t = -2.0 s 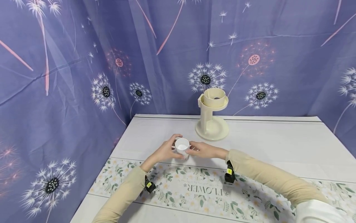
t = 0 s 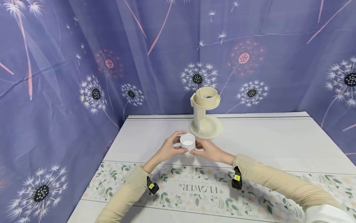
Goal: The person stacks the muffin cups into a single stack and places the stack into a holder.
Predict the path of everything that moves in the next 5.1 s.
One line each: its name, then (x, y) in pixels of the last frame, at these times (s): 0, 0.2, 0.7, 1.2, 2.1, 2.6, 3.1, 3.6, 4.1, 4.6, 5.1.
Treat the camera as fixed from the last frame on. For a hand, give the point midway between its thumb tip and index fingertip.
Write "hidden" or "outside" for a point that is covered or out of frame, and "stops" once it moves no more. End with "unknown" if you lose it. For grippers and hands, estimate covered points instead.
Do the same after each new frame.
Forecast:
stack of white paper muffin cups: (188, 143) (189, 143) (193, 142) (197, 141) (201, 136) (202, 132) (204, 129) (204, 126) (205, 122) (206, 120) (205, 116)
left hand: (189, 142) (190, 142) (194, 141) (198, 140) (201, 134) (202, 129) (203, 126) (204, 124) (205, 120) (205, 118) (204, 113)
right hand: (191, 147) (191, 147) (196, 146) (201, 146) (205, 140) (206, 133) (208, 129) (209, 125) (210, 121) (211, 120) (212, 114)

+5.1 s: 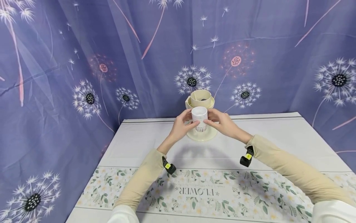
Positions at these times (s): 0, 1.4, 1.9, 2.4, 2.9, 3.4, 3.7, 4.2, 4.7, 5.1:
stack of white paper muffin cups: (200, 118) (201, 111) (200, 107) (200, 105) (199, 101) (199, 98) (199, 95) (200, 92) (200, 89) (200, 87)
left hand: (199, 115) (199, 108) (198, 104) (198, 102) (197, 97) (197, 94) (197, 90) (197, 87) (198, 85) (198, 84)
right hand: (206, 116) (208, 109) (207, 105) (207, 102) (206, 98) (206, 94) (206, 91) (207, 88) (207, 85) (208, 83)

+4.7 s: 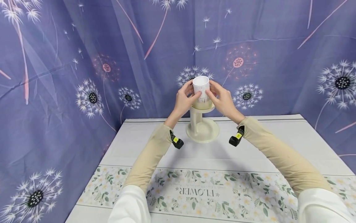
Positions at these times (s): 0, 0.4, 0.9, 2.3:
right hand: (209, 85) (210, 84) (210, 87) (208, 93)

